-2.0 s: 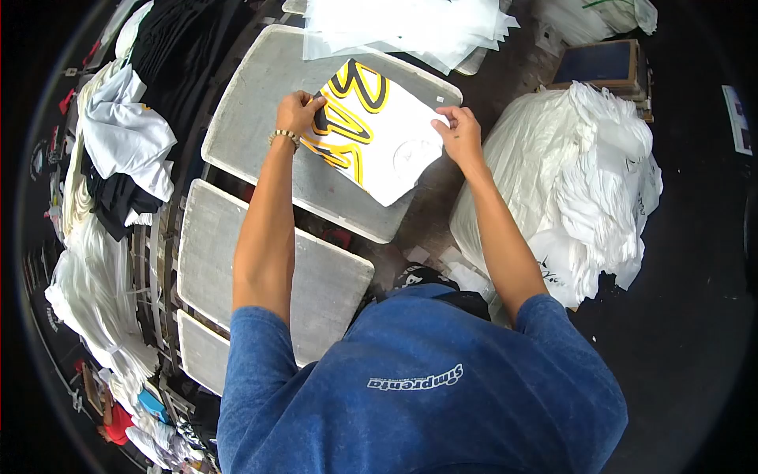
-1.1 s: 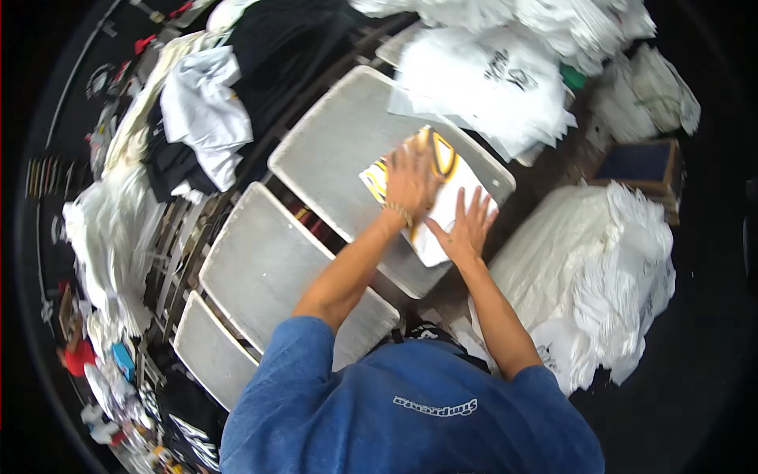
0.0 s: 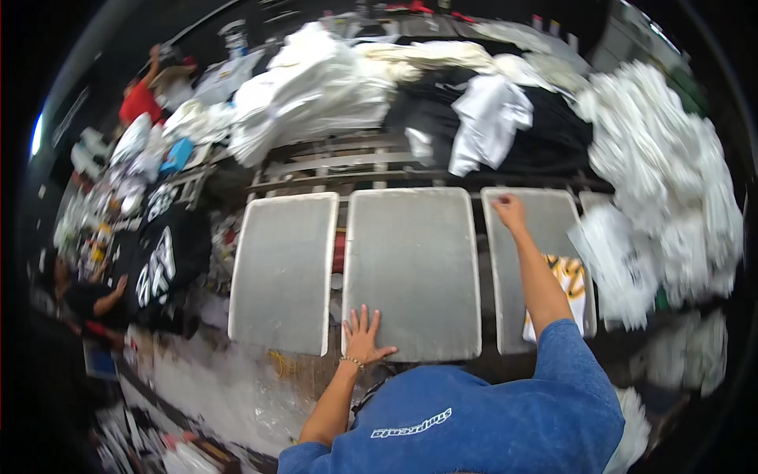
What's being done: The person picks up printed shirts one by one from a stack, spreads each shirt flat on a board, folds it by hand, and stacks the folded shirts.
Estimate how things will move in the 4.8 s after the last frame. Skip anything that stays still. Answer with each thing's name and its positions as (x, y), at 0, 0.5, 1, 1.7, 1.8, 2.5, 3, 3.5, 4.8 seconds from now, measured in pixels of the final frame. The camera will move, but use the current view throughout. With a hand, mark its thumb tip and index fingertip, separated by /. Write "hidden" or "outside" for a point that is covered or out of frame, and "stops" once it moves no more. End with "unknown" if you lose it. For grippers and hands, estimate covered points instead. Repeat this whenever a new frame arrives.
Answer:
white T-shirt with yellow and black print: (488, 118) (488, 122) (471, 132) (358, 325) (354, 325) (317, 317) (316, 320) (332, 283) (320, 293)
right hand: (490, 203)/(498, 197) (490, 159)/(495, 159) (480, 95)/(478, 100) (342, 316)/(364, 304) (347, 309)/(371, 299) (386, 277)/(405, 271) (385, 279)/(404, 270) (447, 220)/(447, 206) (506, 289)/(493, 271)

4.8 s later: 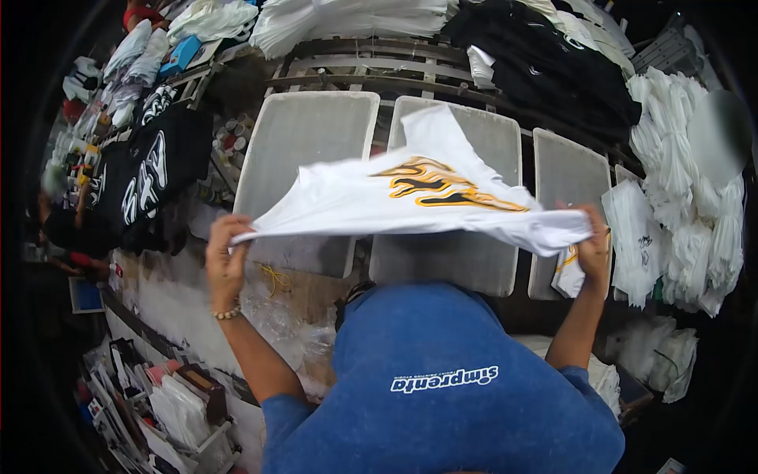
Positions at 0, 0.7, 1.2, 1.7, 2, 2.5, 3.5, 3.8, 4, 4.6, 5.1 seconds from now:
white T-shirt with yellow and black print: (415, 199) (402, 223) (494, 220) (454, 240) (439, 267) (405, 212) (405, 129) (405, 103) (484, 153) (420, 203) (360, 214)
left hand: (244, 234)/(249, 227) (394, 143)/(376, 123) (467, 161)/(449, 143) (372, 206)/(385, 202) (360, 187)/(347, 169) (133, 21)/outside unknown
right hand: (577, 233)/(570, 212) (403, 138)/(394, 94) (494, 76)/(518, 61) (542, 211)/(532, 106) (439, 222)/(438, 203) (519, 236)/(497, 188) unknown

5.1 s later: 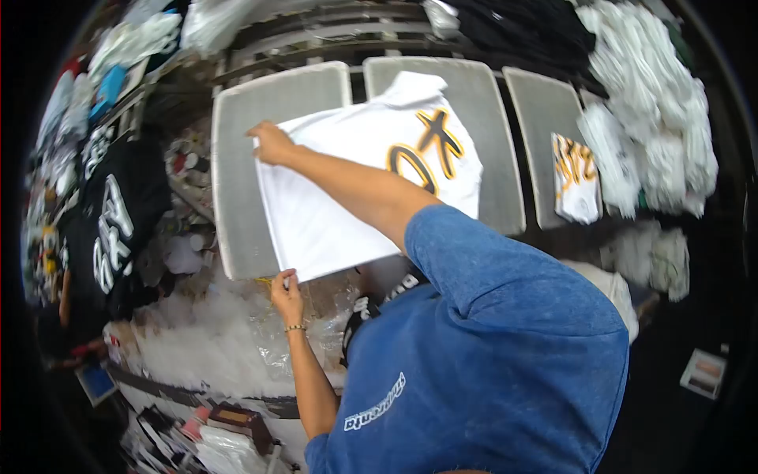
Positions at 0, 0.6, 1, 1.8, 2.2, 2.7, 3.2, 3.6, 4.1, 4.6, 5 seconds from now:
white T-shirt with yellow and black print: (361, 190) (385, 181) (389, 189) (374, 165) (370, 162) (381, 158) (385, 157) (380, 155) (384, 154) (373, 153) (373, 164)
left hand: (292, 273)/(292, 269) (293, 271)/(291, 267) (291, 273)/(288, 266) (270, 205)/(267, 204) (269, 215)/(266, 214) (280, 215)/(273, 210) (328, 189)/(308, 177) (406, 159)/(394, 150) (433, 201)/(439, 189) (338, 152)/(340, 137) (271, 134)/(272, 124)
right hand: (254, 148)/(250, 134) (472, 238)/(489, 235) (467, 248)/(475, 240) (479, 150)/(477, 157) (467, 184)/(471, 190) (465, 183)/(474, 175) (439, 199)/(446, 173) (451, 187)/(450, 171) (474, 140)/(469, 136) (440, 136)/(446, 124) (426, 70)/(430, 76)

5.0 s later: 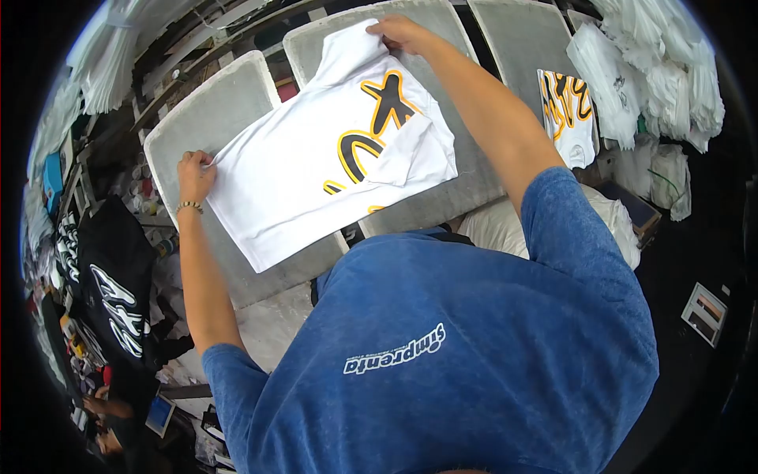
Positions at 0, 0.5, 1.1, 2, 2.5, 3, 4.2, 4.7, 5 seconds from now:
white T-shirt with yellow and black print: (328, 156) (334, 161) (343, 174) (346, 173) (351, 176) (344, 179) (346, 174) stops
left hand: (209, 165)/(207, 154) (209, 199)/(209, 189) (312, 170)/(305, 159) (366, 126)/(354, 115) (371, 140)/(351, 121) (363, 146)/(350, 142) (369, 125)/(358, 120) (365, 144)/(358, 119) (265, 183)/(244, 170)
right hand: (363, 25)/(370, 30) (410, 54)/(403, 42) (419, 116)/(413, 105) (420, 119)/(423, 108) (424, 114)/(424, 104) (405, 104)/(400, 96) (429, 133)/(437, 124) (421, 122)/(419, 106) (389, 118)/(397, 85)

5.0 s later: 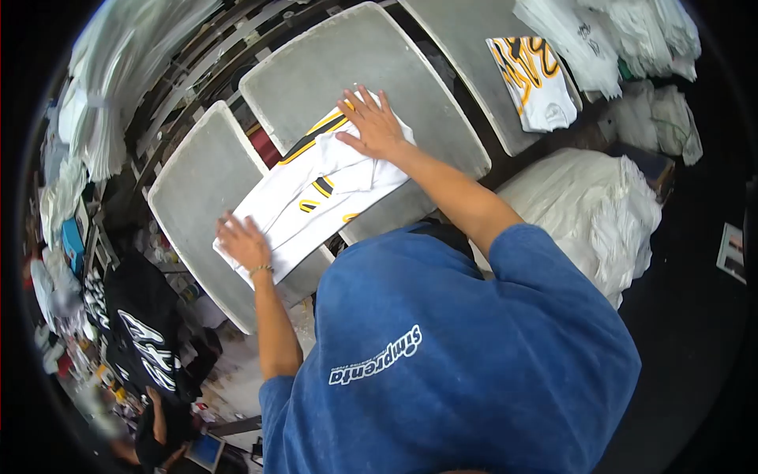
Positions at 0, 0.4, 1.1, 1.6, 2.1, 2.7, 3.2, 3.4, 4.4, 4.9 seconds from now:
white T-shirt with yellow and black print: (310, 190) (313, 190) (305, 198) (302, 193) (325, 178) (356, 163) (351, 141) (383, 82) (382, 103) (379, 103)
left hand: (250, 214)/(230, 206) (237, 253)/(224, 263) (237, 251)/(234, 255) (222, 241)/(215, 241) (254, 169)/(255, 163) (367, 102)/(357, 90) (349, 86)/(347, 67) (309, 96)/(303, 80) (338, 132)/(332, 125) (338, 134)/(320, 132)
right hand: (340, 129)/(340, 97) (334, 179)/(325, 145) (288, 266)/(279, 259) (264, 296)/(261, 295) (321, 227)/(326, 213) (409, 162)/(418, 156) (410, 151)/(425, 140) (446, 132)/(457, 122) (422, 133)/(432, 135) (421, 138)/(426, 142)

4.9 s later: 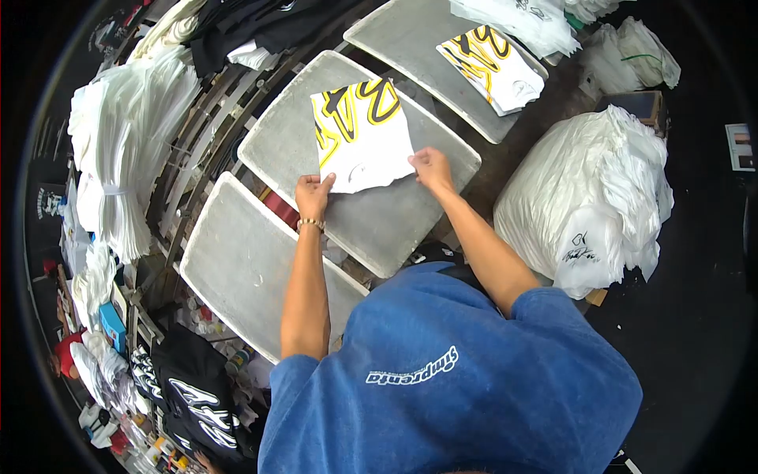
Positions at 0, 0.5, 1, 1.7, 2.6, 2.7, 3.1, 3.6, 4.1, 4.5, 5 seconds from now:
white T-shirt with yellow and black print: (361, 136) (363, 136) (361, 139) (363, 130) (363, 122) (368, 110) (465, 105) (517, 21) (497, 67) stops
left hand: (334, 175)/(319, 177) (321, 122)/(309, 124) (314, 98)/(309, 106) (337, 152)/(311, 148) (368, 160)/(361, 132) (359, 144)/(359, 117) (447, 95)/(429, 90) (523, 29)/(519, 27) (482, 41)/(454, 38) (445, 46)/(436, 48) (483, 59)/(452, 45)
right hand: (408, 155)/(414, 157) (390, 89)/(398, 83) (386, 78)/(392, 75) (393, 143)/(409, 125) (376, 133)/(367, 133) (380, 115)/(368, 116) (475, 73)/(450, 115) (533, 3)/(505, 11) (494, 34)/(483, 41) (485, 35)/(479, 36) (479, 51)/(474, 33)

